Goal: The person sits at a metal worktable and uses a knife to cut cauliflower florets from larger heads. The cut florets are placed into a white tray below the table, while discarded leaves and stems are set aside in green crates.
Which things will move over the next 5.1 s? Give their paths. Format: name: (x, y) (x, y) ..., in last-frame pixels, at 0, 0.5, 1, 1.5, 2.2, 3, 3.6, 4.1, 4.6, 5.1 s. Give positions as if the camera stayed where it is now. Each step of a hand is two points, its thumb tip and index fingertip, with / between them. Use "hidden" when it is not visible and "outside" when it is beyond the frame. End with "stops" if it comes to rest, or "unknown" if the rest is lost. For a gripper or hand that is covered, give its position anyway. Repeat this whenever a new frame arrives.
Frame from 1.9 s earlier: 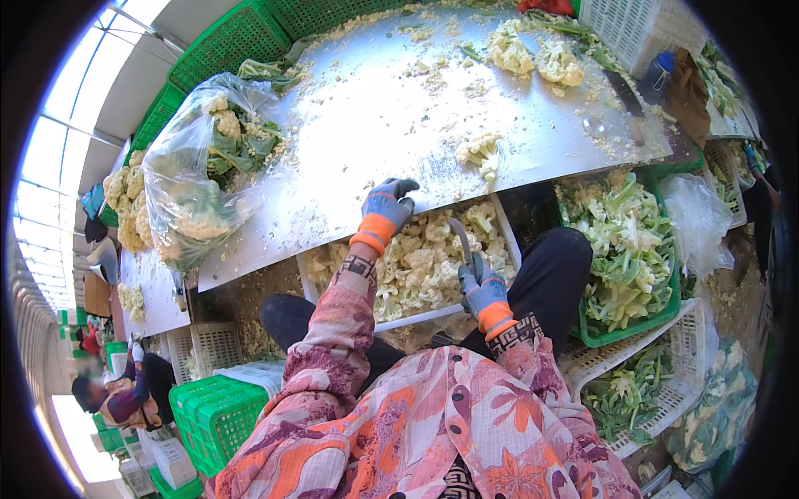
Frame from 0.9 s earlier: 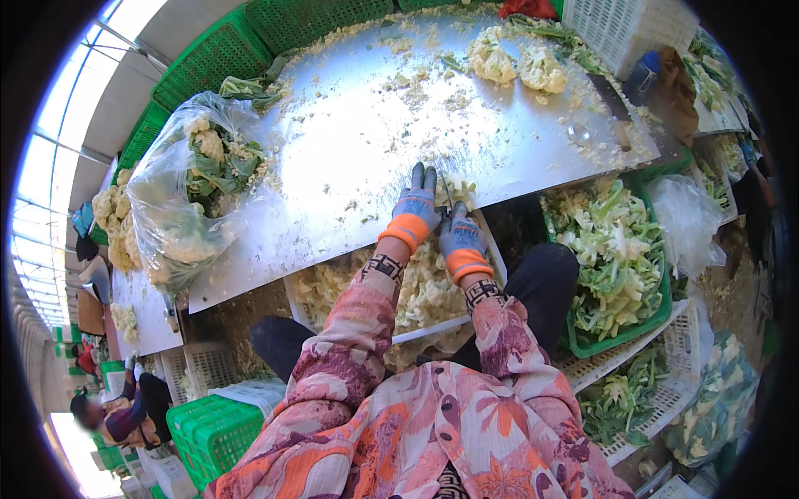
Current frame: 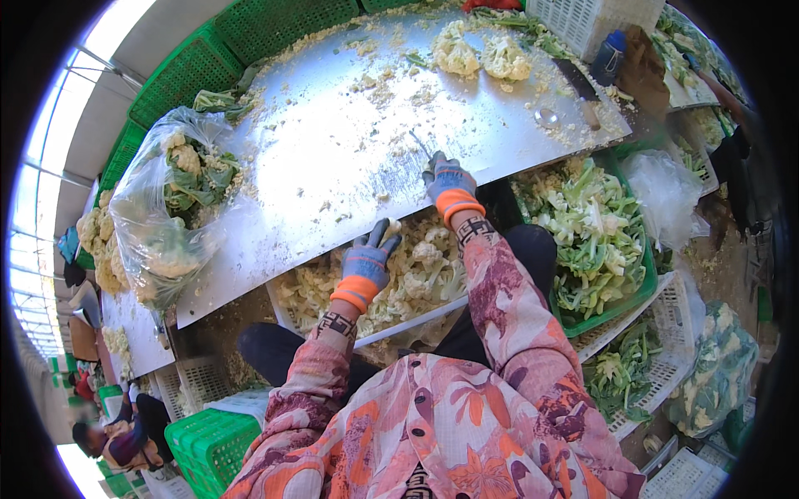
curved knife: (428, 155) (593, 157) (501, 125) (491, 129) (493, 129) (387, 170) (368, 168) (369, 175) (371, 177) (369, 183)
cauliflower head: (456, 50) (456, 50) (456, 50) (460, 50) (413, 116) (350, 171) (353, 152) (361, 153) (358, 154) (354, 158)
left hand: (380, 269)/(399, 238) (433, 300)/(430, 267) (413, 258)/(398, 234) (487, 56)/(471, 35) (436, 75)/(416, 75) (340, 135)/(326, 143) (346, 131)/(332, 142) (352, 131)/(336, 140) (339, 138)/(328, 147) (333, 143)/(328, 151)
right hand: (423, 175)/(437, 160) (576, 170)/(596, 163) (482, 138)/(493, 136) (483, 135)/(477, 139) (488, 135)/(482, 142) (380, 189)/(386, 191) (364, 184)/(378, 186) (364, 195)/(376, 198) (369, 190)/(376, 197) (371, 198)/(380, 194)

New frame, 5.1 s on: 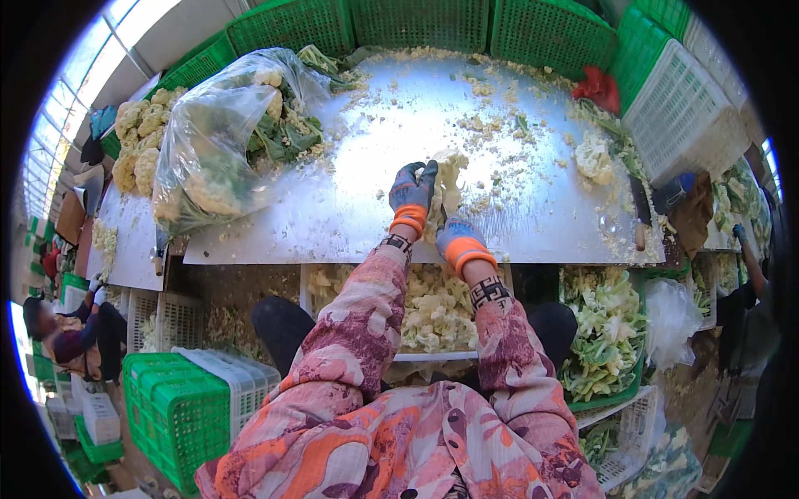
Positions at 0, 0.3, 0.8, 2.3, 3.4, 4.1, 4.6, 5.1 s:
curved knife: (444, 215) (446, 210) (444, 200) (488, 199) (418, 226) (420, 225) (427, 236) (443, 234)
cauliflower head: (443, 187) (438, 187) (420, 181) (477, 182) stops
cauliflower half: hidden hidden hidden (408, 204) (411, 213) (412, 212) (415, 215) (421, 222)
left hand: (434, 165)/(420, 168) (420, 160)/(412, 165) (380, 169)/(388, 176) (397, 210)/(393, 212) (396, 229)/(382, 197) (397, 232)/(383, 192) (401, 228)/(379, 201) (404, 230)/(395, 212)
right hand: (443, 230)/(448, 228) (441, 223)/(448, 229) (439, 214)/(448, 208) (481, 224)/(492, 210) (418, 249)/(430, 219) (423, 245)/(431, 219) (429, 256)/(434, 230) (444, 249)/(448, 230)

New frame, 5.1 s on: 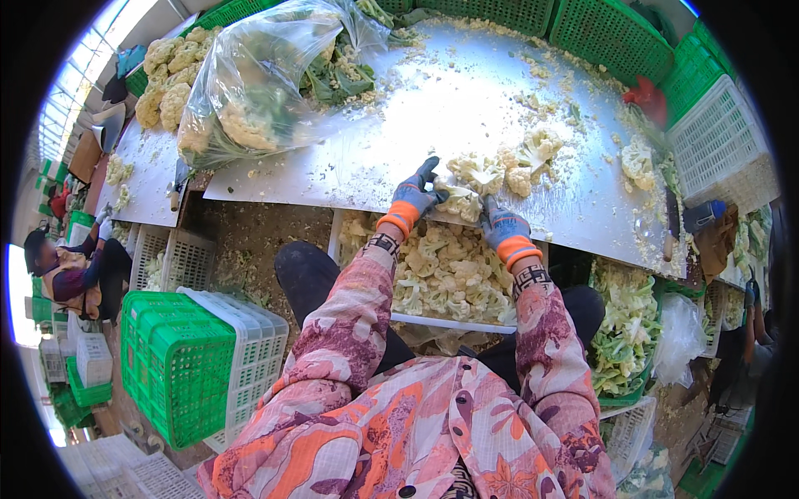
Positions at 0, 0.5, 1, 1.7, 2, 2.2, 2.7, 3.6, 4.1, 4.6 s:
curved knife: (484, 203) (479, 199) (448, 223) (499, 263) (504, 195) (501, 191) (500, 193) (498, 192) (486, 202) (489, 231)
cauliflower half: (464, 187) (469, 183) (468, 185) (484, 179) (483, 180) (485, 180) (484, 182) (481, 178) (484, 179) (484, 184)
left hand: (447, 193)/(439, 172) (442, 202)/(429, 188) (434, 206)/(427, 192) (462, 181)/(460, 143) (474, 193)/(467, 164) (474, 196)/(466, 165) (472, 198)/(464, 167) (475, 195)/(458, 163) (471, 194)/(459, 164) (459, 190)/(461, 168)
right hand: (484, 218)/(489, 200) (473, 220)/(487, 203) (441, 242)/(458, 223) (490, 284)/(501, 267) (494, 216)/(513, 202) (491, 213)/(511, 197) (491, 220)/(513, 202) (490, 219)/(511, 198) (484, 220)/(500, 201) (485, 254)/(500, 234)

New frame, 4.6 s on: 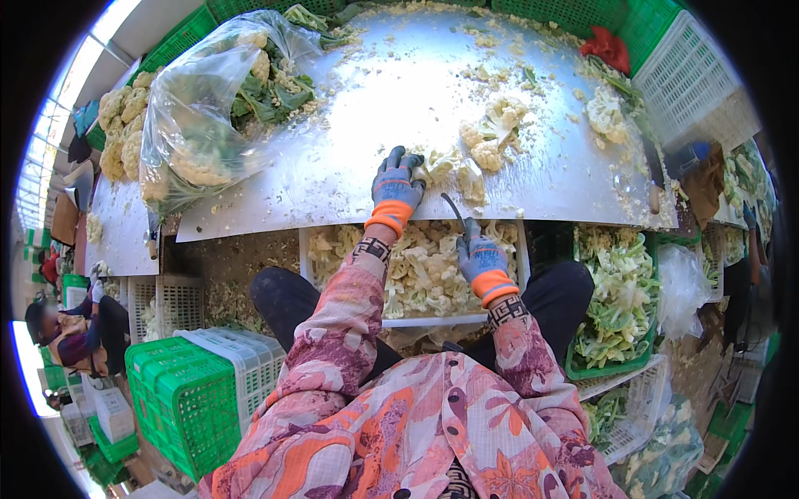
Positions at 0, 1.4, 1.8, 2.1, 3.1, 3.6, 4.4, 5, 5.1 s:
curved knife: (459, 218) (492, 209) (482, 206) (469, 206) (478, 216) (464, 236) (470, 258) (457, 260) (442, 257)
cauliflower half: (444, 171) (474, 188) (465, 191) (473, 187) (478, 190) (459, 211) hidden hidden hidden
cauliflower floret: hidden hidden hidden hidden hidden hidden (413, 290) (403, 241) (405, 232)
left hand: (419, 183)/(418, 159) (463, 180)/(482, 164) (458, 191)/(455, 179) (460, 194)/(456, 180) (470, 196)/(466, 167) (451, 225)/(439, 209) (415, 301)/(396, 273) (386, 224)/(384, 221) (386, 212)/(386, 213)
right hand: (458, 243)/(472, 219) (482, 222)/(495, 212) (472, 231)/(491, 212) (466, 231)/(486, 207) (470, 242)/(491, 221) (456, 256)/(472, 239) (460, 279)/(471, 264) (449, 285)/(461, 260) (440, 286)/(451, 257)

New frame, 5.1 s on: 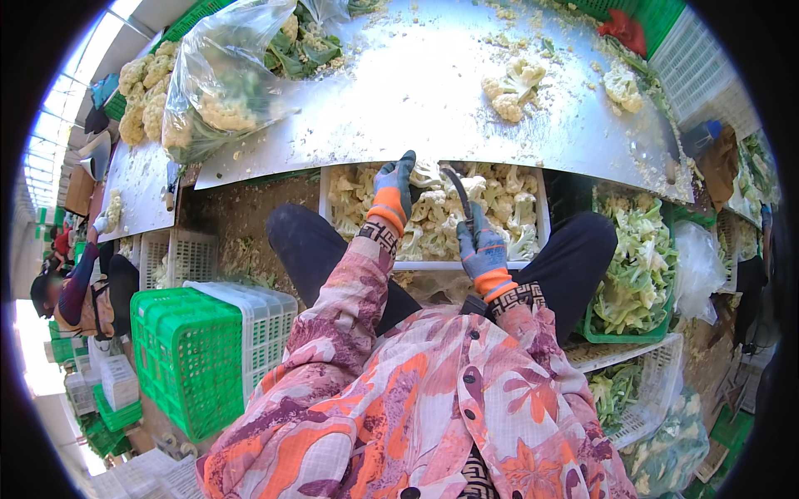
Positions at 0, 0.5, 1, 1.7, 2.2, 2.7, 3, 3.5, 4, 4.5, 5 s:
curved knife: (463, 200) (447, 188) (426, 209) (492, 205) (468, 208) (464, 209) (493, 201) (522, 186) (557, 144) (525, 135) (502, 141)
cauliflower head: (513, 89) (513, 89) (513, 89) (513, 89) (513, 89) (513, 89) (513, 89) (513, 89) (513, 89) (516, 92) (513, 106)
cauliflower floret: (427, 176) (436, 181) (413, 228) hidden hidden hidden hidden hidden hidden hidden hidden
cauliflower floret: hidden hidden hidden (467, 181) (453, 193) (444, 223) hidden hidden hidden hidden hidden
left hand: (408, 155)/(409, 157) (424, 173)/(427, 174) (403, 204)/(403, 207) (462, 184)/(456, 171) (446, 192)/(448, 186) (438, 215)/(443, 208) (464, 221)/(467, 187) (395, 200)/(385, 176) (478, 147)/(486, 115) (499, 127)/(487, 97) (485, 134)/(479, 105)
right hand: (460, 229)/(472, 201) (447, 214)/(462, 184) (428, 234)/(441, 207) (482, 230)/(499, 213) (465, 238)/(481, 209) (459, 226)/(474, 212) (481, 225)/(495, 211) (508, 209)/(518, 199) (548, 156)/(557, 151) (520, 152)/(534, 141) (499, 161)/(513, 148)

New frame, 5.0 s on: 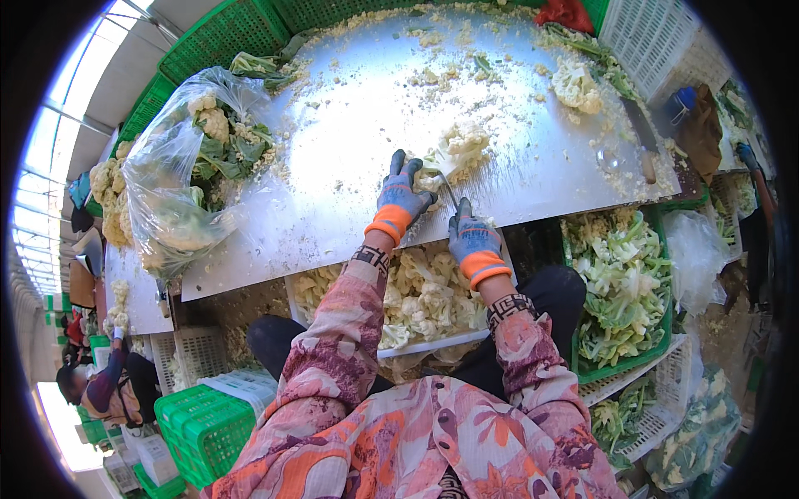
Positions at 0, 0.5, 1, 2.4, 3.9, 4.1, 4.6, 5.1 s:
curved knife: (452, 198) (451, 193) (461, 211) (416, 209) (413, 236) (419, 239) (431, 260) (483, 240)
cauliflower head: (454, 157) (456, 160) (463, 161) (471, 156) (471, 156) (471, 156) (471, 156) (469, 162)
left hand: (432, 197)/(420, 165) (430, 202)/(416, 159) (419, 203)/(415, 159) (398, 203)/(386, 184) (383, 239)/(398, 231) (388, 241)/(401, 231) (372, 263)/(382, 245) (485, 152)/(483, 117)
right hand: (452, 223)/(466, 202) (448, 222)/(467, 199) (458, 237)/(476, 216) (413, 228)/(427, 207) (419, 267)/(432, 236) (426, 273)/(435, 239) (428, 281)/(440, 263) (474, 265)/(488, 245)

